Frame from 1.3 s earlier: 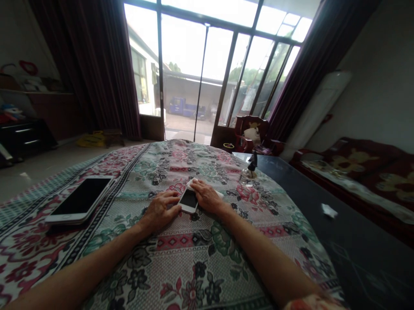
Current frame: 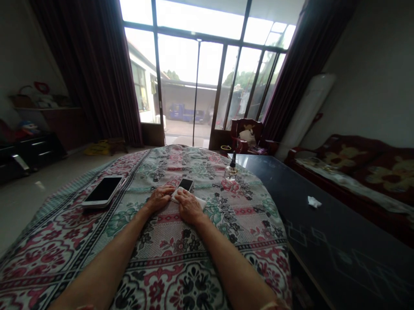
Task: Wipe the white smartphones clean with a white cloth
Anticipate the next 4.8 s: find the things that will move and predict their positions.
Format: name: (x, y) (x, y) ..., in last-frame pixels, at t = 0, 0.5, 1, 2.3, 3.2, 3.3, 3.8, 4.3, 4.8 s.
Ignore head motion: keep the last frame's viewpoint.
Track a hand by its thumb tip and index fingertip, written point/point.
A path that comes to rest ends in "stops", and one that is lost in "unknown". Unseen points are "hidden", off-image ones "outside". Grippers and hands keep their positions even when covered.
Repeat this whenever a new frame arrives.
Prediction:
white cloth: (190, 199) (195, 191) (194, 184) (192, 197) (187, 186) (189, 193) (188, 184) (191, 191) (191, 195)
right hand: (180, 204)/(173, 198) (186, 192)/(178, 190) (189, 185)/(182, 183) (185, 204)/(175, 200) (183, 189)/(176, 188) (183, 195)/(175, 192) (188, 186)/(181, 185) (184, 193)/(177, 190) (186, 203)/(175, 199)

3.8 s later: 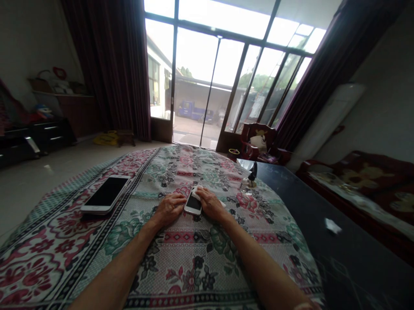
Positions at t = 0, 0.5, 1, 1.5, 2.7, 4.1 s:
white cloth: (201, 195) (203, 203) (204, 209) (205, 211) (199, 210) (205, 208)
right hand: (200, 196)/(192, 194) (196, 204)/(187, 201) (198, 218)/(186, 212) (196, 215)/(191, 216) (201, 216)/(197, 220) (193, 209)/(185, 208)

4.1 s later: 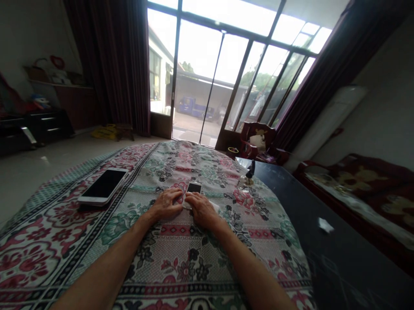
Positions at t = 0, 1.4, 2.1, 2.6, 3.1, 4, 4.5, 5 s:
white cloth: (202, 203) (196, 195) (204, 201) (201, 197) (200, 199) (199, 201) (202, 202) (205, 204)
right hand: (190, 204)/(182, 203) (198, 198)/(190, 197) (195, 202)/(187, 203) (192, 197)/(185, 199) unknown

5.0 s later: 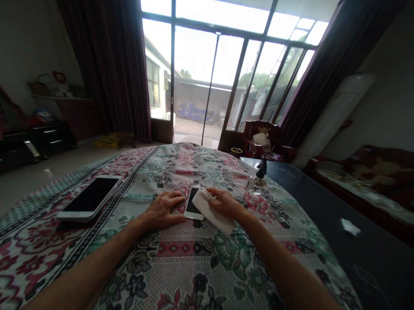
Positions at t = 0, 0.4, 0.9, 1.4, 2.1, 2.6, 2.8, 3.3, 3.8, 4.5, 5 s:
white cloth: (212, 212) (205, 204) (195, 199) (193, 216) (193, 191) (189, 212) (189, 208) (194, 190) (193, 215) (194, 191) (193, 200)
left hand: (183, 218)/(187, 199) (186, 216)/(190, 199) (186, 217)/(191, 202) (187, 217)/(192, 202) (187, 216)/(191, 198) (185, 218)/(188, 195) (185, 218)/(188, 193) (186, 215)/(188, 189) (186, 216)/(187, 196) stops
right hand: (210, 201)/(201, 197) (211, 199)/(206, 188) (197, 203)/(192, 196) (198, 222)/(187, 213) (195, 193)/(188, 191) (192, 217)/(183, 212) (193, 210)/(184, 205) (198, 193)/(190, 188) (198, 219)/(187, 211) (197, 195)/(190, 189) (197, 205)/(189, 198)

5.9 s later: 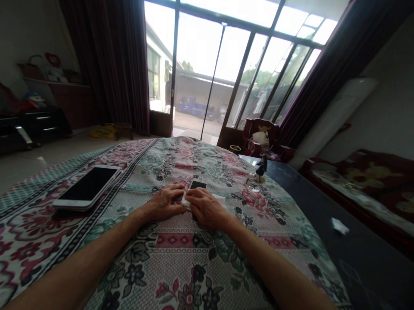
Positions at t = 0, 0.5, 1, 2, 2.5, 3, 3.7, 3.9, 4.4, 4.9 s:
white cloth: (201, 201) (201, 199) (212, 198) (206, 191) (198, 200) (213, 219) (204, 211) (202, 205) (202, 190) (193, 180)
left hand: (184, 208)/(189, 195) (184, 209)/(189, 194) (184, 208)/(189, 193) (186, 208)/(189, 194) (186, 207)/(189, 193) (185, 207)/(188, 193) (179, 201)/(186, 194) (178, 201)/(186, 193) (185, 202)/(188, 198) (186, 203)/(188, 195)
right hand: (191, 205)/(183, 203) (209, 203)/(197, 203) (204, 201)/(193, 199) (202, 189)/(198, 189) (199, 208)/(195, 203) (195, 213)/(190, 212) (184, 206)/(181, 207) (186, 201)/(182, 201) (191, 187)/(188, 186) (194, 178)/(191, 178)

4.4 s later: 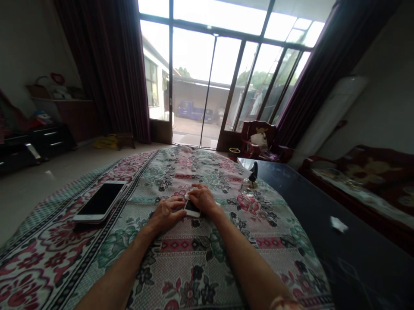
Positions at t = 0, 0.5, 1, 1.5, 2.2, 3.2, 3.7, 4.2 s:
white cloth: (199, 198) (192, 188) (199, 188) (207, 190) (208, 204) (214, 218) (206, 209) (206, 198)
right hand: (190, 195)/(187, 195) (192, 187)/(190, 187) (199, 188)/(197, 191) (206, 188)/(205, 191) (204, 201)/(203, 204) (193, 217)/(192, 219) (185, 212)/(185, 213) (190, 193)/(188, 196)

